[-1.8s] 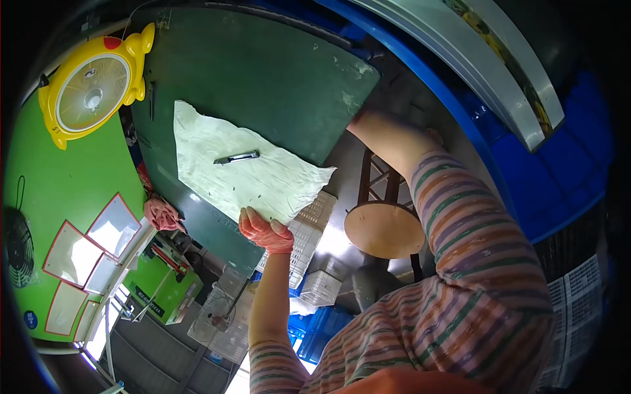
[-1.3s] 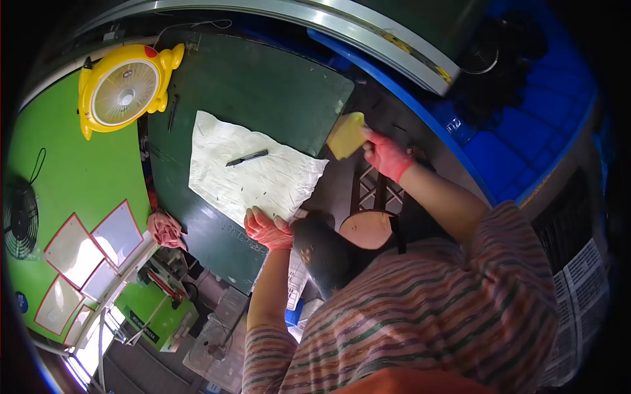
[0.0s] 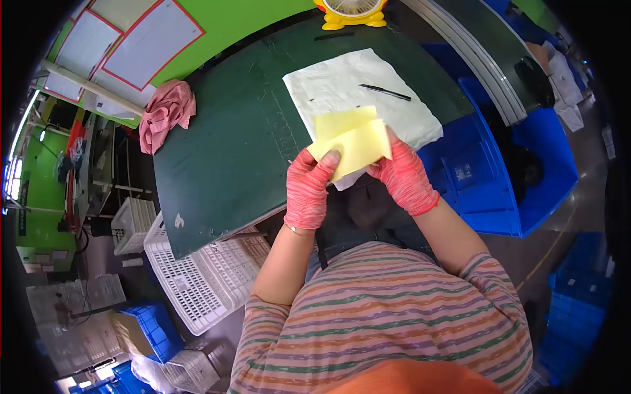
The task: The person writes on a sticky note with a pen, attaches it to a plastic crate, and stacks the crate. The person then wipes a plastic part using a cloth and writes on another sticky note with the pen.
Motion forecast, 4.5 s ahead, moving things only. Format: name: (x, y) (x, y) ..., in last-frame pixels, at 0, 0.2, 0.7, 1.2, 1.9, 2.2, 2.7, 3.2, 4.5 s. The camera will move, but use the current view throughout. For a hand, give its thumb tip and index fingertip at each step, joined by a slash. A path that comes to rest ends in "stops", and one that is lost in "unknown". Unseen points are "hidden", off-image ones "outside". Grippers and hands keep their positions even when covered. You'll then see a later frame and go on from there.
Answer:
yellow sticky note: (355, 148) (367, 162) (311, 145) (286, 140) (286, 136) (282, 141) (310, 141) (316, 141) hidden
yellow sticky note: (343, 120) (364, 132) (320, 127) (294, 133) (295, 131) (297, 134) (307, 123) hidden hidden
yellow sticky note: hidden hidden (456, 146) (434, 175) (410, 204) stops
left hand: (335, 151)/(335, 145) (357, 160)/(350, 150) (314, 144)/(307, 135) (283, 147)/(277, 145) (291, 143)/(282, 138) (285, 148)/(264, 138) (311, 148)/(315, 134) (330, 151)/(305, 133) unknown
right hand: (385, 130)/(368, 135) (408, 152)/(387, 141) (468, 149)/(468, 148) (403, 137)/(405, 136) (446, 245)/(447, 245) (429, 260)/(429, 262) (437, 240)/(435, 245) (419, 223)/(418, 225) (395, 219)/(401, 210)

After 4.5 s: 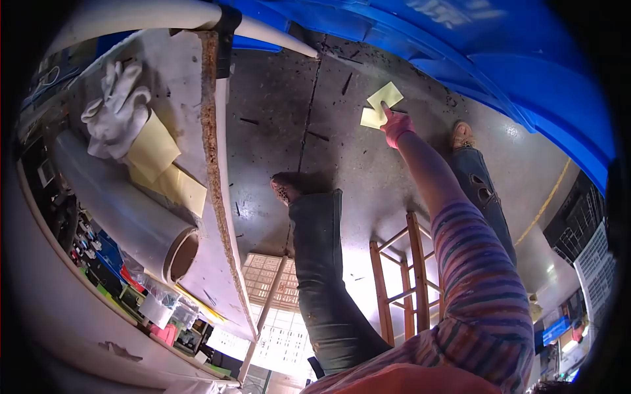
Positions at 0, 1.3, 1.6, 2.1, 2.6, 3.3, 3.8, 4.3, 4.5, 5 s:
yellow sticky note: hidden hidden hidden (169, 391) (171, 389) (172, 388) (169, 385) (165, 377) stops
yellow sticky note: (385, 97) (134, 162) (127, 162) (113, 154) (117, 127) hidden hidden hidden hidden hidden
yellow sticky note: (373, 118) (125, 208) (123, 199) (142, 183) (138, 168) hidden hidden hidden hidden hidden
white work gloves: (116, 108) (116, 108) (116, 108) (116, 108) (116, 108) (116, 108) (116, 108) (116, 108) (116, 108) (107, 78)
right hand: (386, 132)/(382, 110) (171, 232)/(154, 209) (169, 243)/(143, 225) (177, 182)/(158, 161) (185, 195)/(170, 177) (175, 257)/(141, 253) (176, 225)/(130, 201) (360, 287)/(361, 270) (324, 286)/(320, 268) (100, 143)/(101, 111)

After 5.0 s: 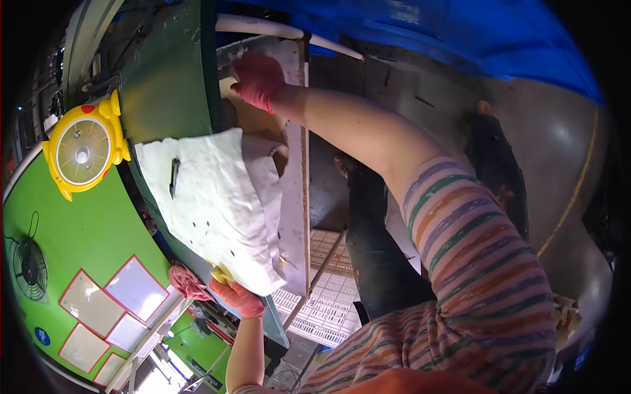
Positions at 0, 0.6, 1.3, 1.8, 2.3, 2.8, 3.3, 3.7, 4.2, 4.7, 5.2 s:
roll of plastic wrap: (268, 158) (268, 158) (229, 145) (229, 150) (257, 130) (257, 130) (257, 130) (257, 130) hidden hidden hidden
round wooden stool: (441, 237) (441, 237) (441, 237) (441, 237) (441, 237) (441, 237) (441, 237) (441, 237) (437, 235) (428, 228) (415, 180)
white work gloves: (245, 54) (246, 64) (248, 78) (248, 78) (248, 78) (248, 78) (248, 78) (248, 78) hidden hidden hidden
right hand: (235, 86)/(235, 71) (216, 115)/(217, 111) (265, 169)/(244, 157) (243, 138)/(237, 138) (305, 161)/(291, 152) (265, 226)/(263, 225) (293, 211)/(283, 210) (316, 146)/(314, 139) (450, 128)/(453, 125) (446, 109)/(452, 108) (410, 181)/(416, 175)

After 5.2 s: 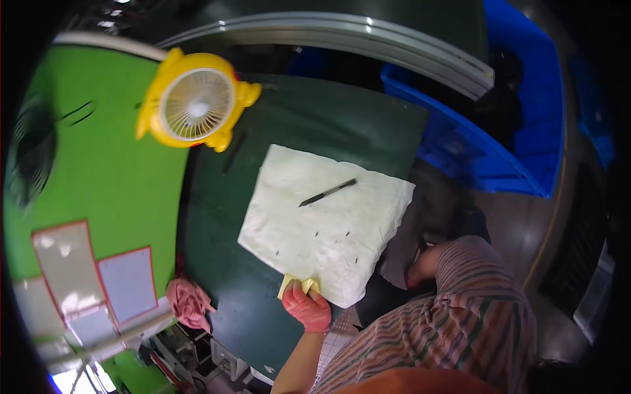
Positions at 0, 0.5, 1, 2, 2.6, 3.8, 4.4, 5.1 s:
yellow sticky note: (307, 287) (304, 297) (305, 303) (289, 337) (231, 324) (223, 331) stops
pink checkered apron: (189, 303) (189, 303) (189, 303) (189, 303) (189, 303) (211, 332) (220, 325) (220, 320)
round wooden stool: (424, 251) (392, 244) hidden hidden hidden hidden hidden hidden
left hand: (314, 290)/(298, 281) (304, 302)/(278, 296) (306, 303)/(281, 301) (287, 337)/(282, 339) (233, 324)/(230, 327) (230, 330)/(217, 337) (232, 326)/(214, 335) (232, 331)/(215, 336)
right hand: (425, 249)/(428, 247) (402, 238)/(404, 234) (456, 261)/(455, 259) (402, 288)/(395, 285) (234, 307)/(229, 298) (227, 323)/(225, 320) (216, 320)/(207, 318) (190, 314)/(183, 310)

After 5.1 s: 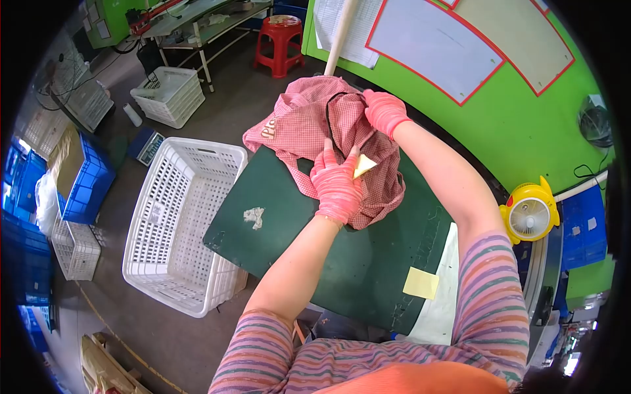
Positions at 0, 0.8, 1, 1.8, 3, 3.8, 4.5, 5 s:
yellow sticky note: (365, 165) (372, 180) (368, 175) (365, 173) (373, 178) (372, 177) (369, 174) (413, 279)
pink checkered apron: (327, 138) (327, 141) (325, 141) (325, 142) (327, 144) (326, 142) (331, 146) (351, 162)
black pen: hidden hidden hidden hidden hidden hidden (391, 112) (442, 261)
left hand: (351, 176)/(350, 144) (360, 190)/(355, 173) (358, 190)/(352, 170) (356, 184)/(351, 156) (362, 187)/(363, 164) (362, 186)/(362, 161) (358, 185)/(361, 160) (407, 280)/(422, 270)
right hand: (367, 104)/(368, 93) (370, 156)/(357, 139) (372, 152)/(353, 126) (358, 140)/(371, 125) (361, 136)/(367, 126) (361, 121)/(365, 118) (395, 99)/(392, 94) (468, 266)/(470, 251)

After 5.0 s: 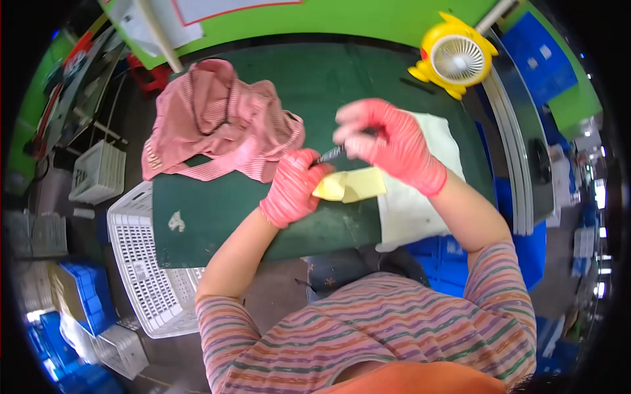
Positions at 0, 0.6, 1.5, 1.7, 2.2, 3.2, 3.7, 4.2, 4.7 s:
yellow sticky note: (330, 187) (402, 286) (430, 283) (444, 295) (426, 298) (422, 222) (420, 204) (411, 209) (406, 213)
black pen: (335, 153) (469, 260) (493, 255) (471, 269) (511, 234) (451, 218) (415, 227) (441, 185) (431, 193)
left hand: (326, 191)/(334, 173) (414, 303)/(414, 298) (445, 295)/(432, 299) (453, 297)/(448, 288) (439, 310)/(425, 314) (399, 225)/(390, 228) (401, 224)/(399, 204) (404, 227)/(401, 216) (407, 220)/(396, 202)
right hand: (349, 141)/(344, 124) (439, 274)/(436, 285) (499, 242)/(491, 253) (464, 264)/(456, 272) (516, 232)/(511, 241) (438, 216)/(445, 209) (408, 228)/(412, 216) (425, 186)/(418, 193) (412, 194)/(414, 198)

